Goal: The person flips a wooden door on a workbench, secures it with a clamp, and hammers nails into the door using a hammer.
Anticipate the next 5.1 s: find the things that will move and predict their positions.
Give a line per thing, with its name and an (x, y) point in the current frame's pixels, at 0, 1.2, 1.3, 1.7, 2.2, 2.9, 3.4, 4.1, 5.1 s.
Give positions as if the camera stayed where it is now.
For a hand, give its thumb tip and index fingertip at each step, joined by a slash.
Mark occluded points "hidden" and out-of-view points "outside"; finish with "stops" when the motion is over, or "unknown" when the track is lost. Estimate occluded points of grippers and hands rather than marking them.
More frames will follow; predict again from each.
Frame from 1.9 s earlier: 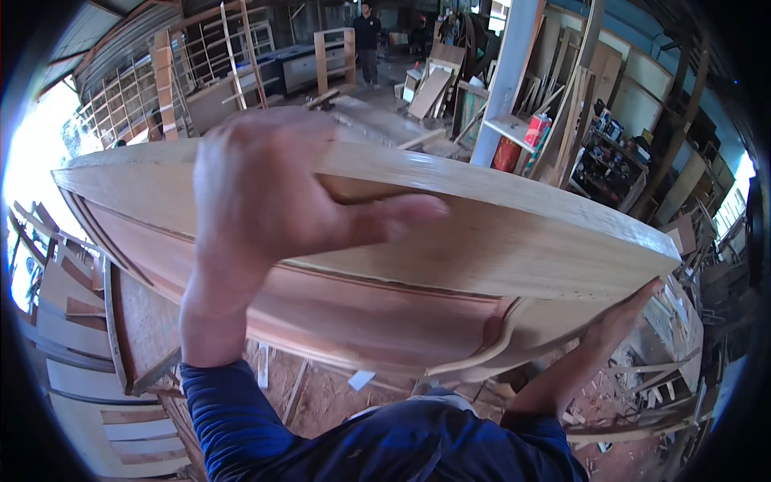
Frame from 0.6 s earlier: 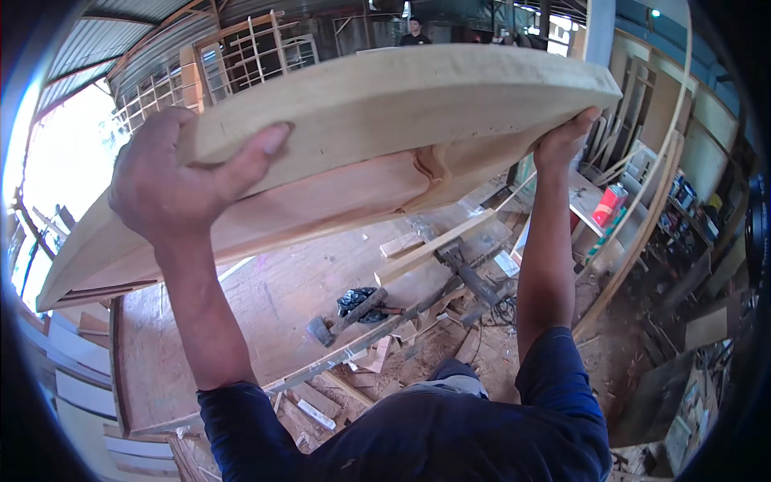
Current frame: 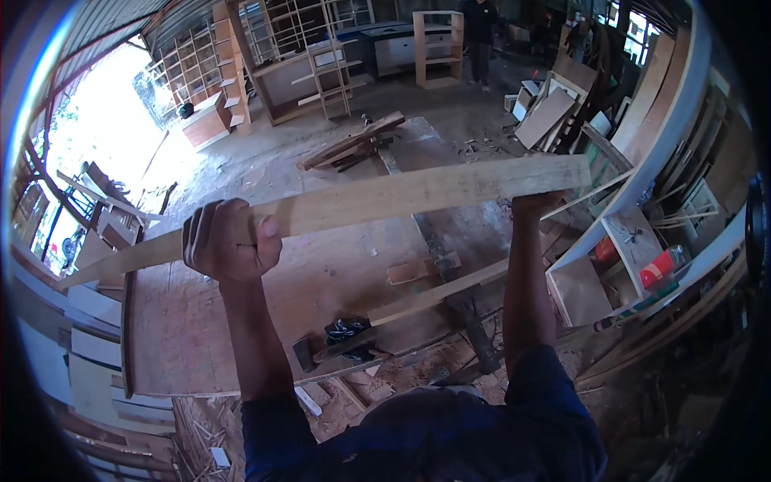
wooden panel door: (301, 214) (296, 229) (294, 235) (304, 246) (308, 255) (299, 262) (302, 250) (290, 253) (290, 253)
left hand: (276, 211)/(244, 207) (252, 273)/(262, 270) (264, 290)/(272, 283) (300, 314)/(312, 306) (307, 322)/(322, 314) (293, 324)/(310, 318) (367, 298)/(361, 302) (446, 270)/(449, 255) (448, 273)/(430, 255)
right hand: (563, 191)/(545, 157) (537, 182)/(524, 186) (533, 198)/(518, 196) (511, 223)/(508, 227) (475, 225)/(489, 238) (461, 237)/(470, 251) (458, 240)/(467, 250) (517, 409)/(517, 414) (566, 405)/(564, 408)

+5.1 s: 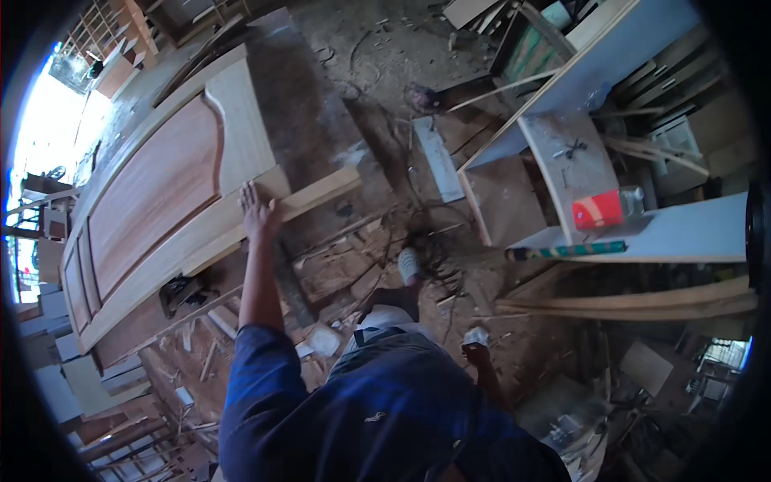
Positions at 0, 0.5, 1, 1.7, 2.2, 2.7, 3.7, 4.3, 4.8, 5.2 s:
dark wooden plank: (199, 57) (199, 57) (199, 57) (199, 57) (202, 62) (220, 58) (248, 78) (248, 75) (242, 69) (240, 66)
metal bar clamp with crank handle: (224, 31) (224, 31) (224, 31) (224, 31) (224, 31) (224, 31) (224, 31) (226, 42) (213, 3) (237, 67)
left hand: (271, 200)/(248, 182) (281, 205)/(254, 186) (279, 184)/(252, 199) (258, 163)/(253, 200) (263, 119)/(252, 155) (271, 105)/(256, 141) (229, 68)/(208, 81) (236, 63)/(214, 72) (236, 61)/(214, 69) (237, 59)/(215, 66)
right hand: (461, 348)/(461, 350) (502, 224)/(505, 224) (374, 117)/(370, 118) (315, 32)/(313, 34) (245, 39)/(226, 29) (273, 36)/(263, 43) (264, 43)/(262, 53) (229, 39)/(233, 43) (219, 2)/(220, 12) (226, 62)/(227, 65)

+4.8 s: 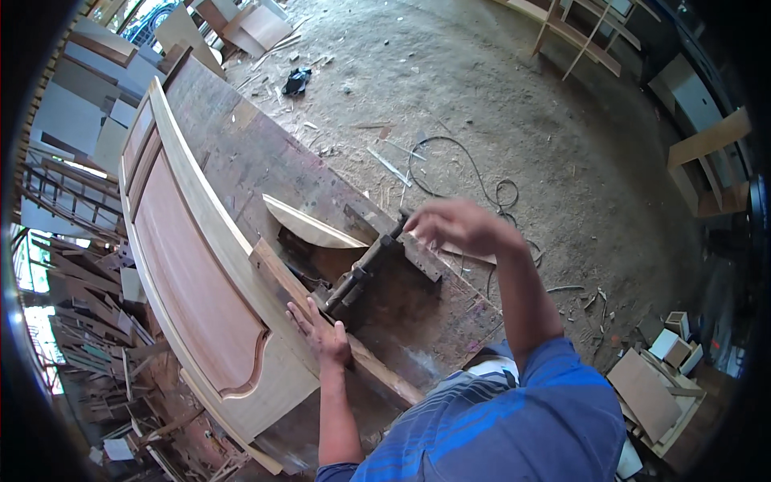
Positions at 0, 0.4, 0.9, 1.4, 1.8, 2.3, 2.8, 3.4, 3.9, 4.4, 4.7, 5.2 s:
dark wooden plank: (335, 331) (335, 329) (327, 332) (331, 337) (332, 334) (334, 331) (331, 331) (330, 328) (325, 327) (315, 323) (321, 324) (328, 328)
metal bar clamp with crank handle: (373, 257) (382, 250) (356, 242) (379, 256) (383, 253) (369, 258) (328, 271) (370, 261) (397, 247) (402, 246) (409, 243) (367, 254)
curved pale wood offcut: (311, 227) (311, 227) (311, 227) (311, 227) (311, 227) (311, 227) (311, 227) (311, 227) (311, 227) (311, 227) (311, 227) (286, 209)
left hand: (337, 324)/(306, 298) (340, 323)/(311, 295) (339, 330)/(307, 302) (339, 329)/(307, 302) (337, 328)/(308, 301) (338, 323)/(306, 297) (348, 329)/(309, 301) (351, 325)/(314, 300) (345, 320)/(318, 299) (343, 327)/(321, 304) (344, 323)/(325, 300) (341, 320)/(321, 297)
right hand: (416, 228)/(409, 224) (400, 197)/(403, 191) (463, 272)/(443, 254) (367, 173)/(368, 176) (443, 223)/(447, 240) (502, 236)/(455, 244) (389, 147)/(370, 171) (325, 117)/(338, 122) (333, 124)/(352, 118) (335, 143)/(360, 139) (350, 139)/(372, 139) (318, 217)/(306, 195)

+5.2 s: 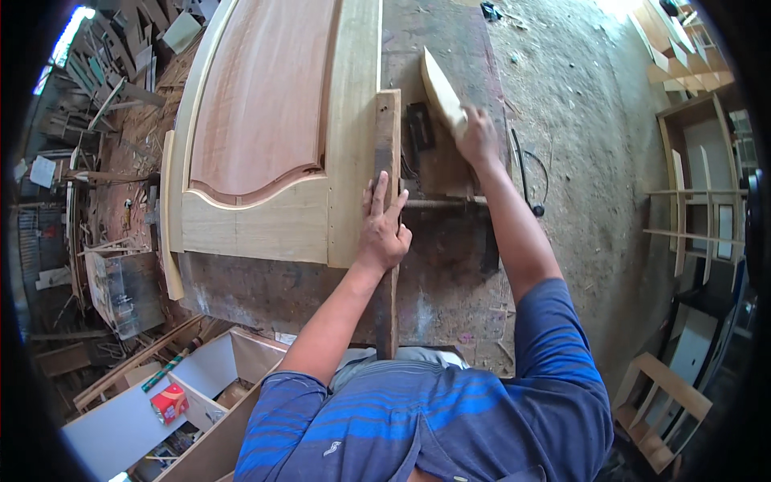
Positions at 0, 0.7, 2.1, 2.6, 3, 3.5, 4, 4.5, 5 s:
dark wooden plank: (387, 223) (389, 230) (380, 194) stops
metal bar clamp with crank handle: (482, 201) (485, 205) (478, 207) (474, 205) (488, 206) (522, 213) (522, 208) (494, 203) (483, 201)
left hand: (400, 226)/(405, 192) (399, 224)/(403, 191) (502, 255)/(495, 247) (492, 235)/(493, 233) (493, 259)/(491, 250) (497, 255)/(495, 250) (501, 257)/(501, 252) (501, 256)/(497, 256) (512, 264)/(505, 257)
right hand: (454, 129)/(464, 105) (534, 170)/(522, 153) (541, 272)/(508, 273) (559, 285)/(535, 256) (559, 315)/(536, 293) (586, 289)/(549, 266) (588, 184)/(565, 194) (560, 104)/(545, 124) (565, 85)/(553, 116)

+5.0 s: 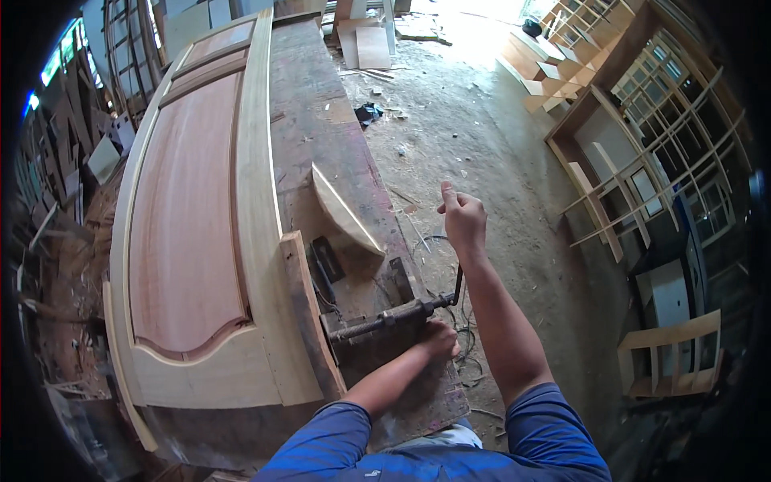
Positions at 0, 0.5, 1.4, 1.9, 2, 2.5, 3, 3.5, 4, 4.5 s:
left hand: (455, 347)/(446, 344) (457, 348)/(448, 344) (349, 358)/(345, 352) (300, 344)/(279, 319) (296, 345)/(275, 320) (295, 354)/(272, 327) (297, 349)/(275, 326) (234, 400)/(241, 392) (168, 424)/(169, 421) (122, 356)/(126, 354)
right hand: (444, 183)/(442, 213) (436, 174)/(436, 203) (433, 266)/(445, 254) (336, 260)/(339, 256) (310, 234)/(311, 231) (281, 182)/(282, 180) (273, 249)/(273, 237) (247, 396)/(247, 392) (173, 425)/(177, 418) (173, 374)/(179, 374)

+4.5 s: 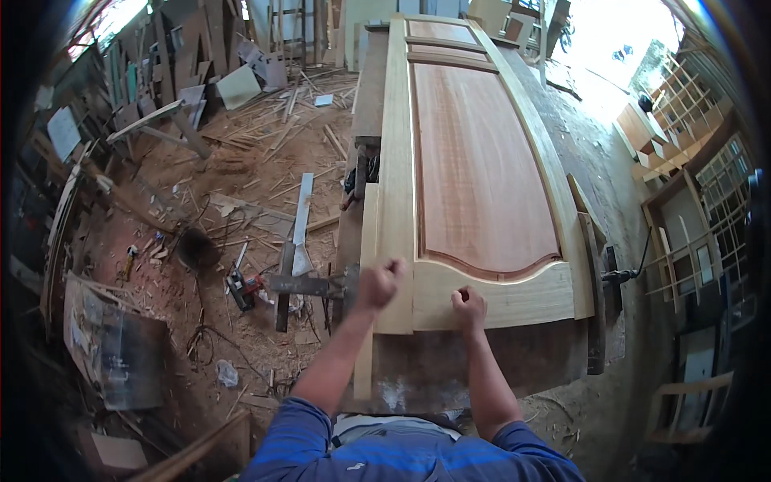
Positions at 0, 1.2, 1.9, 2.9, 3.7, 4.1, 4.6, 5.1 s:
hatchet with wooden handle: (361, 169) (348, 171) (329, 155) (468, 213) (464, 219) stops
black plastic bag: (365, 175) (362, 180) (331, 187) (466, 247) (502, 257) (513, 250) (502, 252) (498, 261)
ball-peen hammer: hidden hidden (309, 195) (452, 258) (516, 253) (549, 263) (540, 267) (540, 267)
left hand: (400, 264)/(398, 263) (349, 186)/(340, 184) (317, 186)/(314, 185) (459, 243)/(449, 249) (486, 271)/(487, 268) (487, 261)/(490, 254) (492, 270)/(484, 268) (500, 267)/(501, 262)
right hand: (452, 294)/(455, 296) (445, 298)/(451, 302) (444, 294)/(448, 299) (471, 278)/(475, 270) (552, 276)/(543, 273) (569, 288)/(563, 283) (505, 260)/(499, 255) (498, 280)/(497, 274)

